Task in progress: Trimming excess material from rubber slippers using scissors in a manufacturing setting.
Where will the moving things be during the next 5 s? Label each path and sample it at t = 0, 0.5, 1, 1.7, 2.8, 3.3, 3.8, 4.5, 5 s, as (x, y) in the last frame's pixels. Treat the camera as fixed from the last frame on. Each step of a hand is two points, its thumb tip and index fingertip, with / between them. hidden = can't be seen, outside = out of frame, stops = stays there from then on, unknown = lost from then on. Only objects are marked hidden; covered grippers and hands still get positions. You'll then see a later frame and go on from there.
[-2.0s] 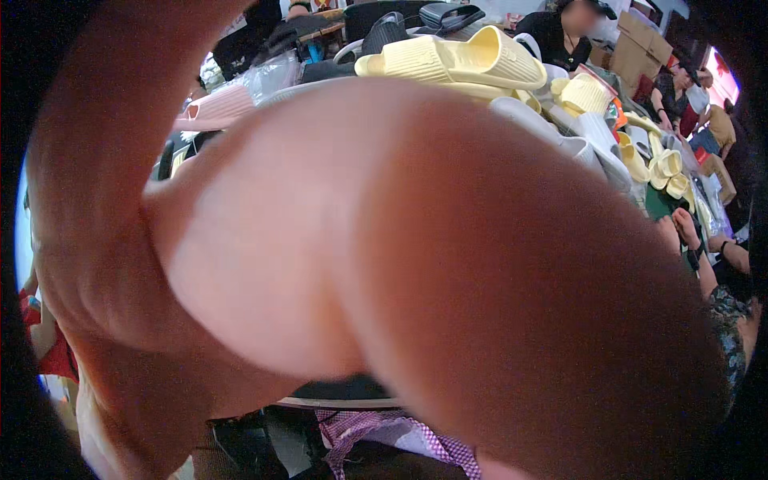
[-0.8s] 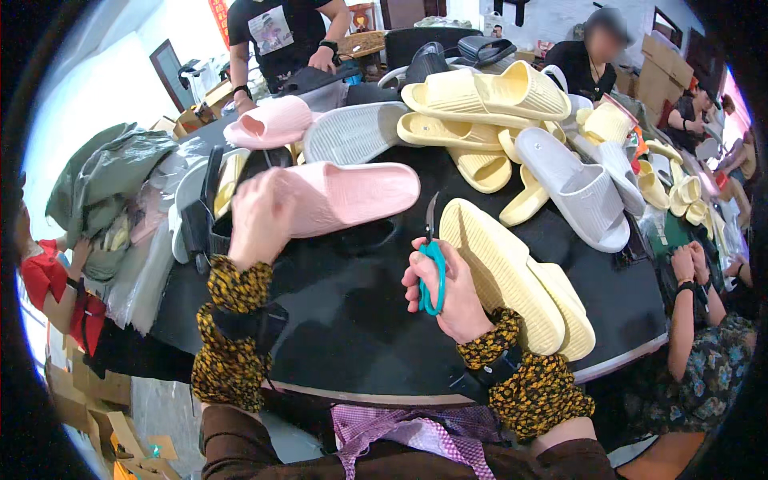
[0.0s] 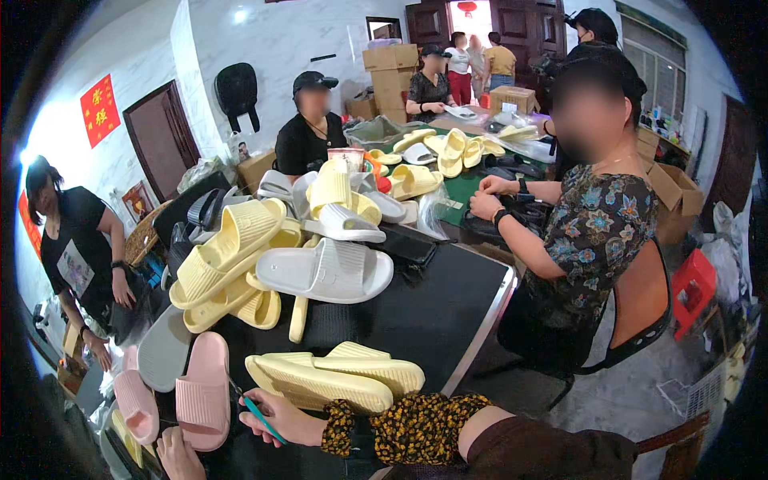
teal-handled scissors: (257, 414) (259, 401) (257, 411) (254, 407) outside outside outside (259, 455) (260, 441)
pink slipper: (204, 390) (203, 390) (240, 441) stops
pink slipper with size sticker: (136, 396) (136, 396) (141, 404) (174, 431) (200, 459) (198, 456) (197, 456) (195, 455) (198, 433)
left hand: (183, 440)/(177, 425) (218, 448)/(209, 436) (192, 438)/(178, 414) (223, 462)/(219, 467) outside outside outside outside (228, 472)/(211, 450)
right hand: (240, 415)/(240, 405) (249, 418)/(244, 403) (247, 422)/(247, 412) (243, 418)/(239, 403) outside outside outside (263, 465)/(254, 470) (255, 452)/(250, 452)

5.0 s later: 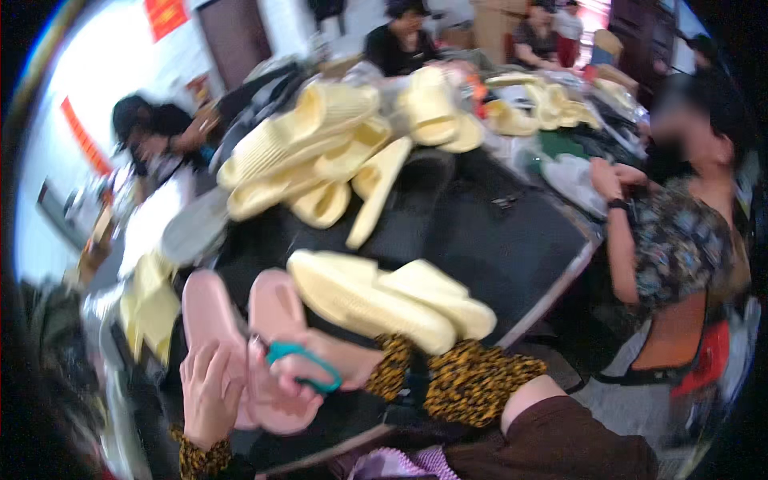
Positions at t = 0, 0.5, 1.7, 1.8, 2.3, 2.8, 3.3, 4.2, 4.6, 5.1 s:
teal-handled scissors: (288, 358) (275, 352) (298, 337) (301, 334) (294, 351) (294, 350) (291, 338) (297, 339) (295, 340) (298, 331)
pink slipper: (281, 342) (281, 342) (189, 277) (183, 287) (163, 290) (169, 296) (194, 299) (217, 299) (227, 301) (228, 303)
pink slipper with size sticker: (216, 336) (229, 317) (235, 344) (236, 345) (224, 327) (229, 333) (241, 352) (250, 363) (256, 365) (257, 368)
left hand: (236, 383)/(225, 356) (235, 355)/(231, 340) (185, 345)/(177, 321) (194, 356)/(178, 323) (188, 355)/(162, 324) (199, 361)/(172, 327) (223, 369)/(200, 333) (242, 371)/(221, 333) (248, 371)/(229, 337) (248, 373)/(231, 340)
right hand: (278, 370)/(272, 368) (271, 367)/(259, 362) (292, 363)/(279, 327) (291, 362)/(284, 322) (298, 367)/(284, 333) (296, 368)/(286, 333) (293, 353)/(283, 315) (295, 356)/(282, 316) (297, 357)/(285, 322) (293, 349)/(289, 315)

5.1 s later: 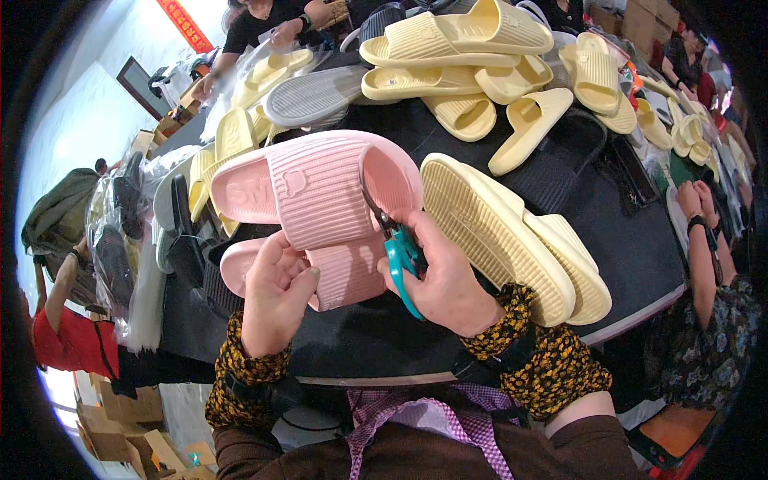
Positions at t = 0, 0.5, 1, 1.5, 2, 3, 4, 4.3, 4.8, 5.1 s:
teal-handled scissors: (395, 244) (401, 238) (429, 241) (437, 221) (426, 219) (443, 204) (423, 264) (427, 267) (431, 257) (438, 265)
pink slipper: (318, 187) (311, 186) (291, 190) (281, 232) (312, 300) (381, 292) (396, 299) stops
pink slipper with size sticker: (330, 271) (327, 267) (312, 270) (202, 275) (229, 294) (327, 245) (347, 270) (345, 267) stops
left hand: (313, 272)/(307, 229) (312, 271)/(308, 237) (307, 266)/(298, 238) (281, 321)/(262, 301) (282, 365)/(275, 320) (334, 310)/(338, 285) (316, 335)/(295, 306) (316, 335)/(295, 304) (317, 332)/(295, 302) (320, 330)/(296, 303)
right hand: (381, 262)/(391, 222) (392, 252)/(402, 211) (405, 255)/(417, 211) (420, 234)/(424, 196) (419, 224)/(430, 190) (428, 221)/(429, 182) (422, 274)/(413, 246) (429, 280)/(420, 253) (437, 266)/(425, 237) (442, 274)/(436, 252)

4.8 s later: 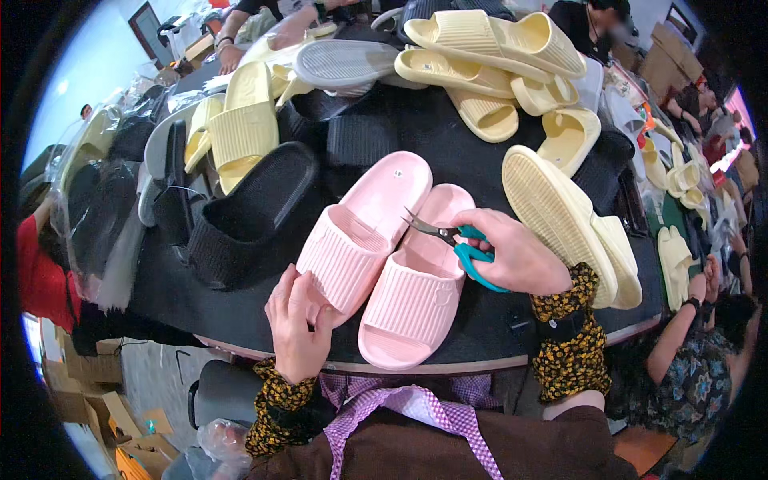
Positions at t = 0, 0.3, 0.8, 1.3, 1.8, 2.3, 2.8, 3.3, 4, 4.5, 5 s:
teal-handled scissors: (462, 244) (466, 253) (476, 230) (458, 269) (466, 287) (432, 358) (427, 332) (538, 245) (519, 235) (510, 211) (515, 233)
pink slipper: (416, 278) (416, 278) (416, 278) (416, 278) (455, 300) (439, 381) (433, 366) (418, 261) (437, 257) (426, 238) (433, 263)
pink slipper with size sticker: (360, 238) (364, 237) (363, 239) (362, 251) (314, 242) (332, 233) (338, 252) (315, 217) (342, 217) (345, 212) (344, 222)
left hand: (321, 308)/(305, 273) (325, 306)/(306, 274) (332, 310)/(306, 276) (329, 326)/(304, 278) (236, 266)/(241, 242) (260, 186)/(282, 176) (310, 206)/(331, 204) (270, 178)/(293, 168) (282, 169)/(304, 158) (274, 172)/(293, 160) (280, 177)/(297, 165)
right hand: (466, 254)/(460, 224) (469, 262)/(465, 240) (465, 249)/(465, 219) (451, 279)/(460, 246) (467, 300)/(464, 268) (440, 363)/(404, 340) (432, 346)/(403, 315) (520, 266)/(523, 216) (505, 251)/(506, 210) (494, 228)/(500, 193) (496, 262)/(499, 212)

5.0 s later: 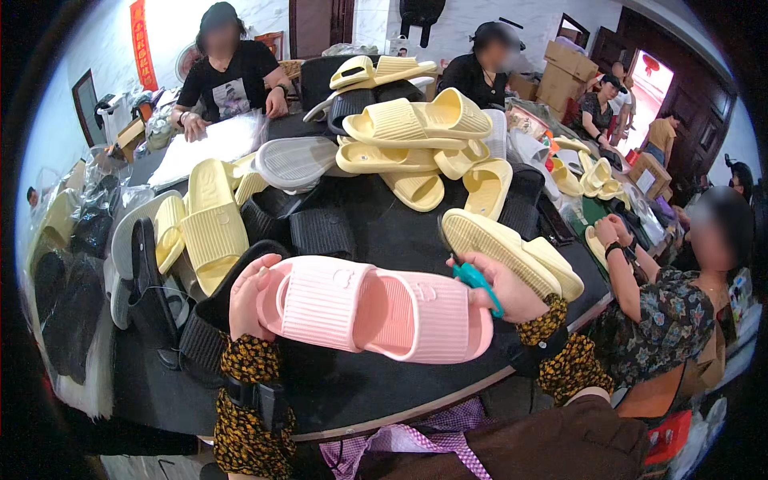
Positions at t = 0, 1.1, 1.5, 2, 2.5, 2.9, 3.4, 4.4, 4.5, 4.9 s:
teal-handled scissors: (468, 275) (557, 192) (534, 136) (465, 99) (453, 97) (447, 141) (401, 273) (391, 274) (392, 274) (398, 272)
pink slipper: (414, 316) (520, 141) (498, 91) (438, 66) (422, 72) (412, 76) stops
pink slipper with size sticker: (326, 302) (464, 96) (451, 74) (430, 86) (416, 91) (425, 92) stops
light grey slipper: (296, 161) (296, 161) (296, 161) (296, 161) (296, 161) (296, 161) (296, 161) (278, 154) stops
left hand: (263, 271)/(275, 258) (297, 277)/(309, 279) (315, 284)/(325, 287) (317, 286)/(326, 287) (319, 286)/(328, 290) (318, 285)/(325, 288) (315, 287)/(323, 287) (237, 170)/(234, 173) (236, 167)/(235, 171) (220, 171)/(224, 173)
right hand: (461, 300)/(450, 263) (559, 164)/(551, 160) (533, 105)/(525, 106) (457, 73)/(457, 84) (438, 81)/(444, 93) (452, 127)/(434, 134) (402, 273)/(387, 266) (389, 279)/(374, 274) (392, 277)/(378, 272) (395, 276)/(380, 270)

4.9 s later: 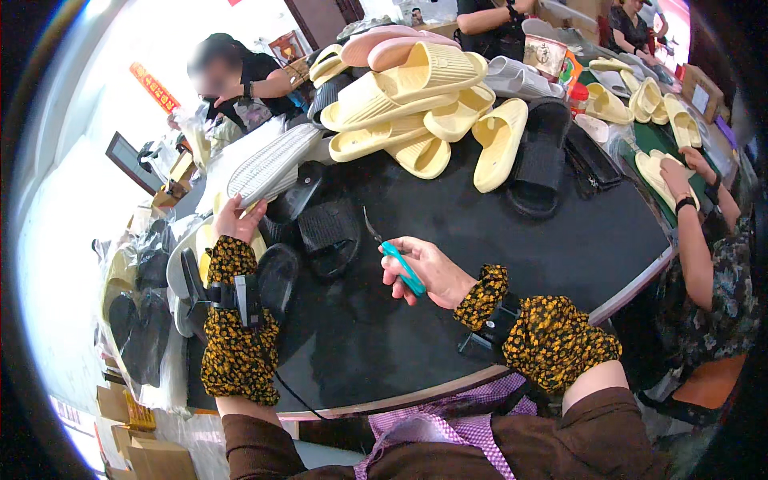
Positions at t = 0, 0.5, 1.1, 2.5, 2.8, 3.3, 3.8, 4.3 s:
teal-handled scissors: (394, 254) (392, 258) (405, 238) (429, 208) (418, 220) (416, 222) (415, 223) (400, 246)
light grey slipper: (271, 164) (260, 150) (223, 128) (381, 311) (385, 295) (409, 294) stops
light grey slipper: (314, 151) (308, 148) (275, 168) (350, 229) stops
left hand: (235, 195)/(242, 193) (221, 179)/(226, 177) (190, 196)/(192, 182) (294, 339)/(299, 328) (313, 313)/(315, 298) (338, 291)/(337, 275) (343, 288)/(342, 280) (317, 281)/(315, 279)
right hand: (385, 261)/(380, 255) (383, 266)/(381, 257) (396, 243)/(392, 234) (422, 210)/(418, 200) (411, 226)/(408, 213) (409, 228)/(407, 214) (407, 230)/(406, 215) (393, 258)/(390, 236)

